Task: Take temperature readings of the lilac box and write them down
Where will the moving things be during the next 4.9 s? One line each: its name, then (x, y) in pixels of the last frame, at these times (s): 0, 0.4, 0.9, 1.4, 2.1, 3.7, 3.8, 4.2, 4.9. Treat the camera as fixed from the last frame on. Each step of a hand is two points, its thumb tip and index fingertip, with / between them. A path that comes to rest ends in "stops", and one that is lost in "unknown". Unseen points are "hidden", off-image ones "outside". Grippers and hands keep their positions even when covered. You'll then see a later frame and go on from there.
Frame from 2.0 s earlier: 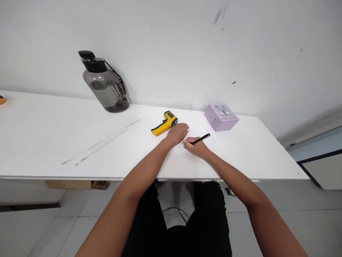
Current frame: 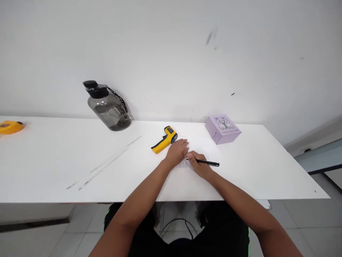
black pen: (205, 162) (212, 159) (201, 155) (195, 156) stops
yellow infrared thermometer: (167, 138) (167, 138) (167, 138) (167, 138) (167, 138) (171, 136) (170, 135) (189, 137) (192, 141)
lilac box: (223, 128) (223, 128) (223, 128) (223, 128) (223, 128) (225, 129) (228, 126) (215, 127) (208, 128)
left hand: (187, 148)/(189, 144) (188, 149)/(190, 145) (189, 149)/(190, 146) (189, 150)/(190, 146) (189, 151)/(191, 147) (175, 144)/(167, 137) (174, 142)/(166, 133) (191, 149)/(188, 137) (201, 154)/(195, 149)
right hand: (188, 154)/(187, 161) (202, 144)/(200, 141) (206, 142)/(201, 136) (205, 144)/(201, 135) (205, 149)/(201, 141) (223, 134)/(241, 130) (234, 134)/(242, 130) (235, 136)/(215, 129) (227, 135)/(211, 132)

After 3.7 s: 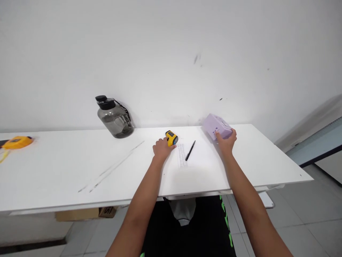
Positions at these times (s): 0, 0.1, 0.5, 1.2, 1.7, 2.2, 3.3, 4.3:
yellow infrared thermometer: (170, 138) (169, 137) (187, 136) (190, 139) (186, 137) (185, 137) (182, 136) (180, 134)
lilac box: (217, 128) (219, 125) (208, 127) (202, 128) (202, 126) (201, 126) (200, 127) (209, 124)
left hand: (175, 145)/(167, 140) (174, 143)/(166, 136) (189, 146)/(186, 136) (197, 149)/(192, 146) (192, 142)/(190, 139) (189, 140)/(188, 139) (187, 139)/(186, 140) (180, 132)/(184, 134)
right hand: (216, 132)/(231, 128) (225, 130)/(232, 128) (225, 132)/(208, 128) (218, 131)/(205, 130) (212, 132)/(204, 131) (210, 135)/(204, 131) (209, 135)/(204, 132) (214, 132)/(216, 130)

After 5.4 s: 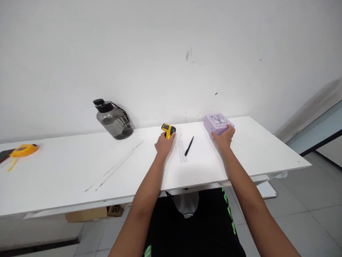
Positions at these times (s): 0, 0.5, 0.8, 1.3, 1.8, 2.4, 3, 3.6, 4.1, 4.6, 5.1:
black pen: (189, 146) (189, 146) (188, 148) (188, 145) (203, 129) (206, 139) (200, 140) stops
yellow infrared thermometer: (168, 131) (168, 135) (168, 136) (165, 137) stops
left hand: (174, 133)/(168, 134) (174, 139)/(166, 138) (173, 139)/(166, 136) (181, 142)/(174, 134) (184, 147)/(176, 134) (188, 149)/(180, 138) (188, 148)/(181, 142) (188, 148)/(182, 144) stops
right hand: (212, 133)/(227, 125) (203, 136)/(200, 126) (193, 145)/(188, 143) (192, 145)/(193, 147) (208, 132)/(206, 131) (198, 132)/(194, 138) (190, 139)/(191, 146) stops

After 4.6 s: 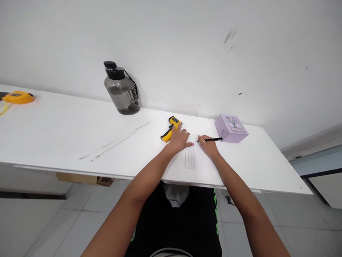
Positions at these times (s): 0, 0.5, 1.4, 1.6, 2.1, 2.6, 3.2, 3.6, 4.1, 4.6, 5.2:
black pen: (211, 140) (212, 139) (213, 139) (212, 138) (213, 138) (206, 146) (203, 147) stops
left hand: (194, 143)/(188, 139) (194, 144)/(188, 139) (194, 144)/(189, 139) (194, 143)/(189, 139) (194, 143)/(188, 139) (192, 138)/(187, 132) (184, 132)/(176, 119) (178, 132)/(169, 125) (179, 132)/(169, 125) (179, 132)/(171, 125) (181, 132)/(173, 126)
right hand: (199, 136)/(198, 142) (200, 136)/(199, 141) (201, 135)/(200, 141) (201, 135)/(200, 141) (201, 135)/(200, 141) (204, 137)/(201, 132) (207, 141)/(201, 135) (224, 132)/(242, 125) (222, 134)/(241, 128) stops

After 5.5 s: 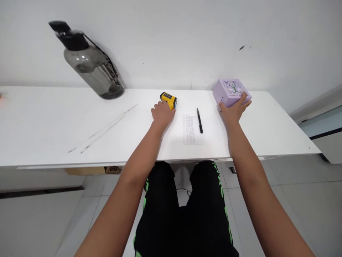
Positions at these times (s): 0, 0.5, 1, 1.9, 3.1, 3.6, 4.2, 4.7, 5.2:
yellow infrared thermometer: (168, 101) (167, 99) (170, 95) (187, 89) (181, 91) (181, 89) stops
lilac box: (231, 94) (230, 92) (226, 88) (227, 76) (206, 81) (207, 80) (208, 79) (207, 76) (205, 78)
left hand: (174, 108)/(165, 102) (175, 108)/(165, 101) (173, 103)/(165, 91) (189, 92)/(194, 92) (188, 91)/(190, 94) (187, 91)/(190, 95) (186, 91)/(188, 96) (186, 90)/(190, 93) (192, 96)/(188, 95)
right hand: (221, 103)/(245, 91) (220, 100)/(242, 90) (219, 95)/(240, 88) (243, 88)/(224, 89) (216, 91)/(209, 89) stops

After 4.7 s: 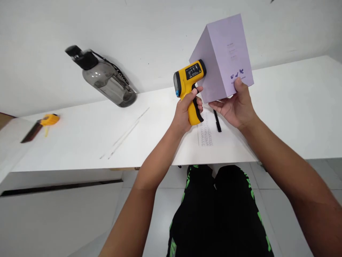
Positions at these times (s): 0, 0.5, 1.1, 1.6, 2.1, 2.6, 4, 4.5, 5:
black pen: (217, 120) (217, 120) (217, 120) (217, 120) (216, 116) (206, 114) (224, 100) stops
yellow infrared thermometer: (189, 84) (191, 84) (193, 94) (194, 96) (189, 96) stops
lilac box: (221, 60) (218, 63) (249, 63) (238, 78) stops
left hand: (195, 85)/(201, 88) (203, 92)/(198, 91) (199, 104)/(187, 95) (200, 105)/(188, 96) (196, 105)/(184, 96) stops
right hand: (237, 75)/(223, 78) (235, 78)/(224, 77) (234, 88)/(271, 64) (226, 95)/(252, 72) (211, 107)/(215, 98) (209, 106)/(209, 101) (207, 103)/(208, 113) stops

